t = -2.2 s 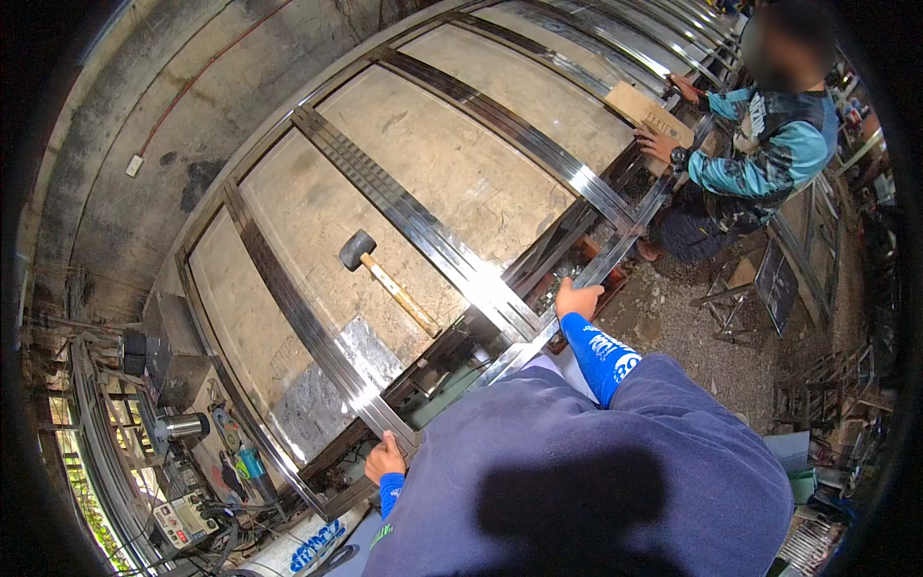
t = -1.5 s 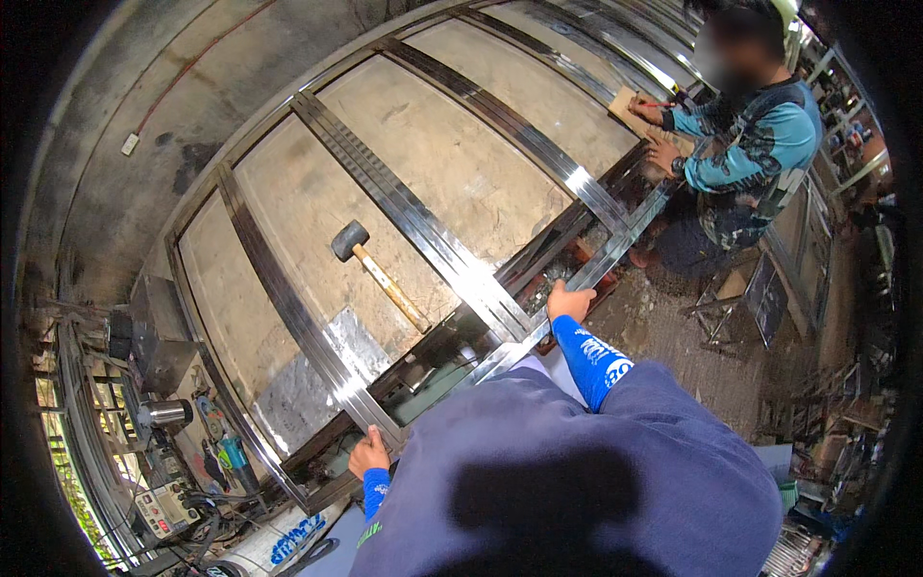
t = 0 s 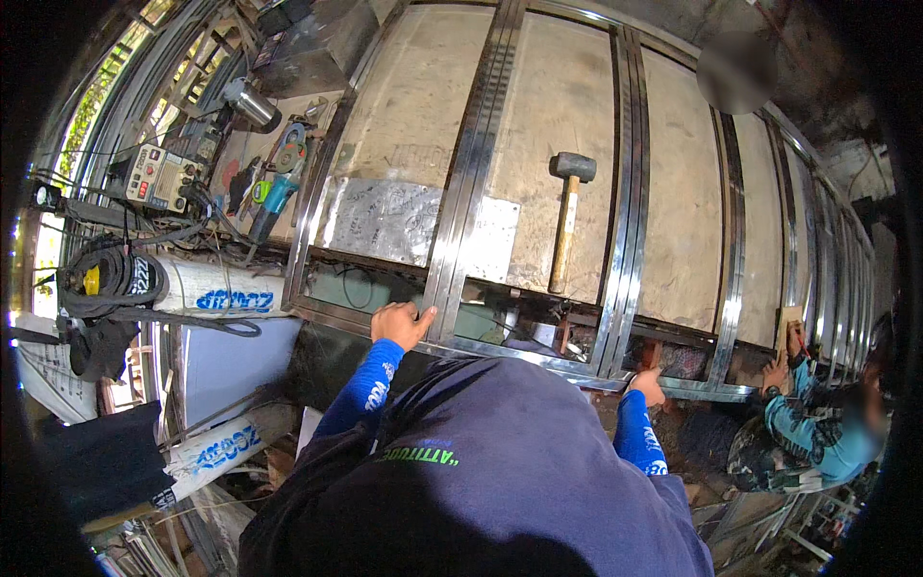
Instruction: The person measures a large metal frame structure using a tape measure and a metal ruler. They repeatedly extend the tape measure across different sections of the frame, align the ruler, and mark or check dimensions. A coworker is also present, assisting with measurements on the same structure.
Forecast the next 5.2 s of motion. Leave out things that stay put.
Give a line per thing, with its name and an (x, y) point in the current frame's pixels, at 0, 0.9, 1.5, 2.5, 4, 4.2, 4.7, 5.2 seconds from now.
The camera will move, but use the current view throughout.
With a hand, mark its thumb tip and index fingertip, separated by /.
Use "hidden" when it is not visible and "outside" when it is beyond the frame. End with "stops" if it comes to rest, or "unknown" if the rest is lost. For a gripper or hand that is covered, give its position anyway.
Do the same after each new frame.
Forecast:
green tape measure: (261, 190) (261, 190) (262, 180) (543, 403) (609, 374) (615, 307) (619, 285) (621, 281)
left hand: (435, 310)/(412, 322) (292, 213)/(281, 211) (278, 189)/(266, 187) (490, 369)/(511, 367) (456, 316)/(444, 270) (459, 320)/(454, 274) (460, 326)/(457, 279) (459, 328)/(457, 280)
right hand: (659, 365)/(656, 395) (668, 394)/(651, 402) (575, 408)/(581, 409) (481, 399)/(507, 382) (604, 357)/(602, 355) (612, 292)/(613, 294) (615, 271)/(619, 275) (620, 266)/(625, 275)

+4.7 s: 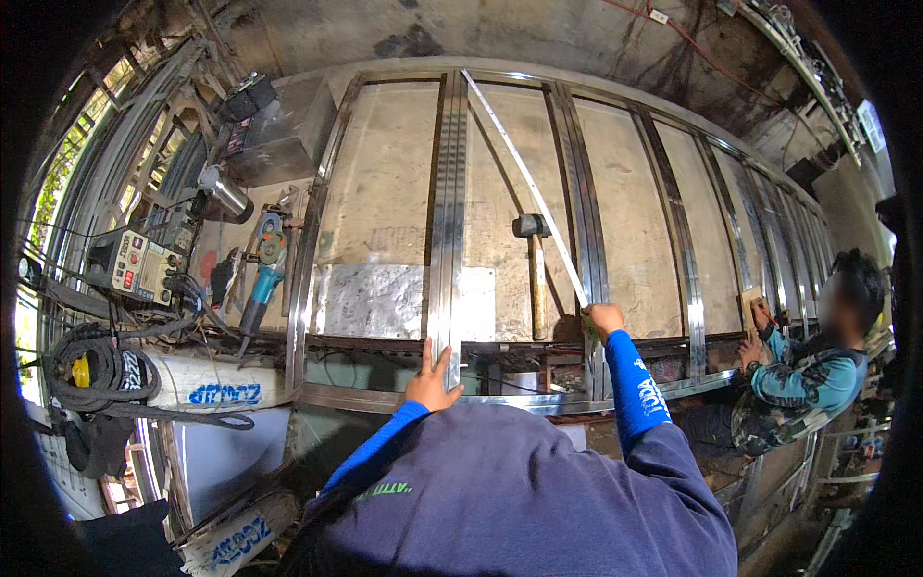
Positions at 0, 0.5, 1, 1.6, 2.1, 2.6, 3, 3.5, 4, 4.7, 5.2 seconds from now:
green tape measure: (591, 320) (592, 317) (596, 314) (596, 311) (594, 311) (597, 307) (594, 309) (621, 418) (604, 436) stops
left hand: (459, 389)/(448, 347) (459, 391)/(448, 348) (458, 392)/(447, 349) (458, 393)/(445, 348) (459, 387)/(435, 341) (459, 386)/(440, 342) (456, 385)/(437, 338) (436, 380)/(424, 332) (425, 373)/(417, 328) stops
right hand: (584, 310)/(588, 312) (588, 304)/(593, 311) (590, 303)/(596, 309) (595, 302)/(597, 307) (591, 306)/(595, 309) (596, 298)/(597, 303) (591, 298)/(592, 304) (610, 412)/(610, 412) (592, 429)/(592, 428) stops

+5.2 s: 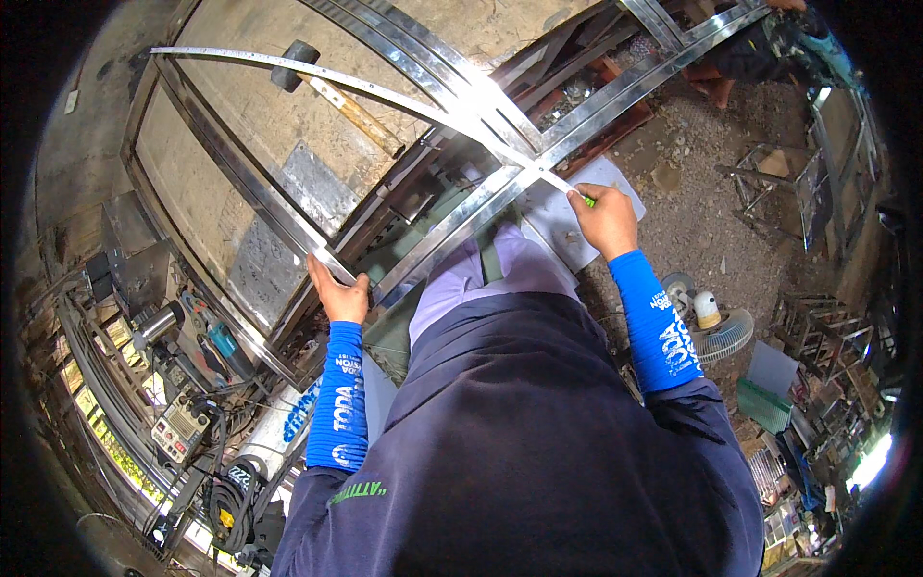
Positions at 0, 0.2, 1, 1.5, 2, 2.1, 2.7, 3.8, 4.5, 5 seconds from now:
green tape measure: (588, 199) (589, 200) (579, 199) (531, 266) (464, 344) (457, 353) (432, 350) (421, 357) (435, 363) (433, 357)
left hand: (360, 275)/(312, 252) (360, 275)/(311, 251) (365, 267)/(312, 247) (373, 256)/(331, 235) (375, 239)/(378, 232) (377, 240)/(380, 231) (369, 229)/(377, 228) (316, 176)/(342, 180) (340, 192)/(342, 180) (336, 184)/(340, 168)
right hand: (572, 195)/(579, 191) (571, 194)/(578, 189) (566, 194)/(568, 186) (521, 252)/(523, 252) (458, 325)/(465, 326) (452, 335)/(458, 334) (422, 339)/(432, 340) (410, 350)/(417, 350) (424, 355)/(433, 351) (425, 349)/(433, 345)

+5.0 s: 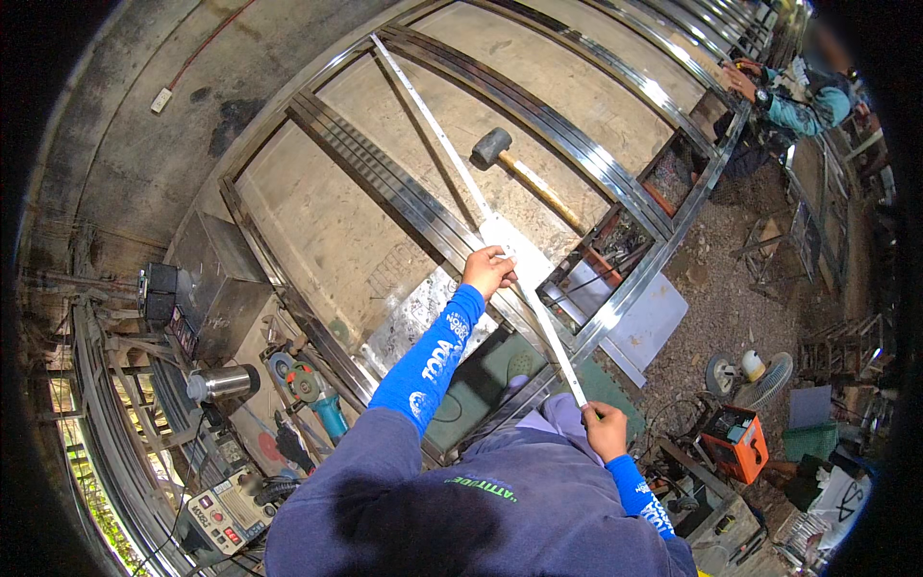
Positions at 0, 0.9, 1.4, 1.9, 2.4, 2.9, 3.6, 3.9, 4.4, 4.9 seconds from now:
green tape measure: (591, 415) (585, 411) (590, 406) (596, 397) stops
right hand: (586, 408)/(587, 407) (581, 402)/(580, 407) (583, 399)/(584, 395) (593, 392)/(595, 386) stops

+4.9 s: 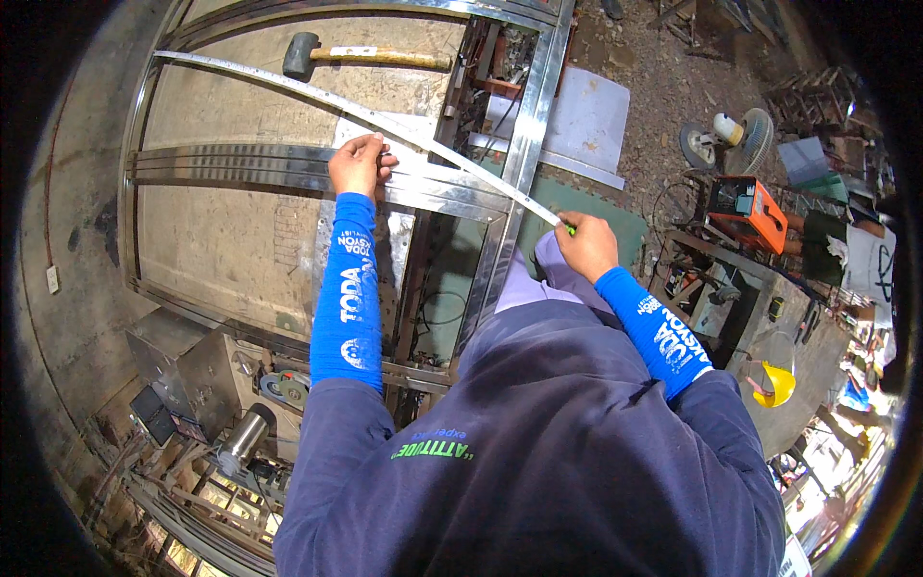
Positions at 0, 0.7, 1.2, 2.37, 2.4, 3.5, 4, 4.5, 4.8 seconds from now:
green tape measure: (570, 228) (570, 227) (561, 224) (564, 99) (560, 96) outside outside stops
left hand: (379, 136)/(379, 137) (380, 138)/(379, 139) (359, 146)/(373, 138) (565, 123)/(543, 108) (565, 120)/(543, 107) (477, 205)/(473, 201) (470, 211)/(467, 204) (471, 217)/(465, 206) (472, 223)/(465, 211)

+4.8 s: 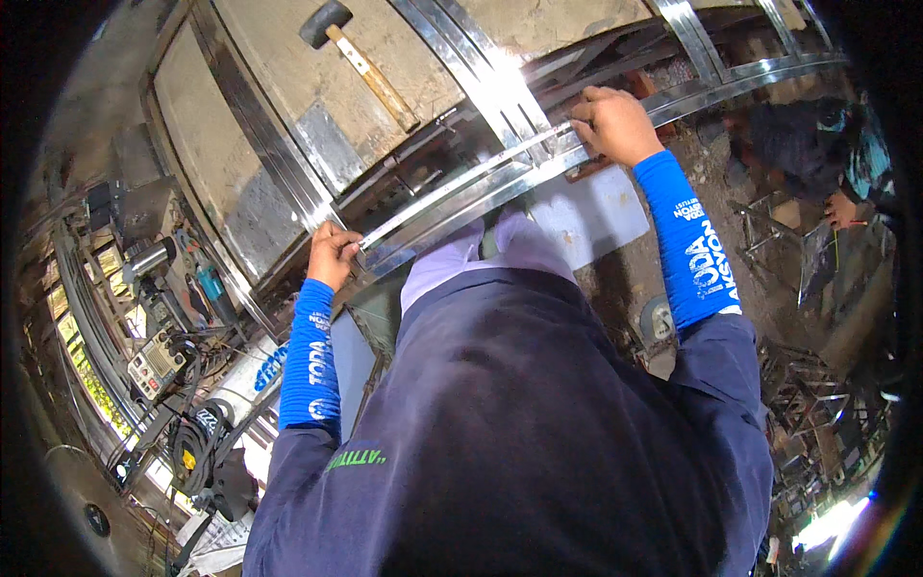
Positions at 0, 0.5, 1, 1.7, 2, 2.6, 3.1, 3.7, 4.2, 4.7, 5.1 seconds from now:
left hand: (356, 250)/(358, 238) (356, 254)/(358, 242) (356, 254)/(358, 242) (357, 251)/(357, 239) (356, 248)/(356, 237) (344, 252)/(344, 244) (338, 255)/(337, 249) (338, 254)/(339, 247) (339, 253)/(340, 247) (339, 248)/(347, 237) (341, 218)/(347, 203)

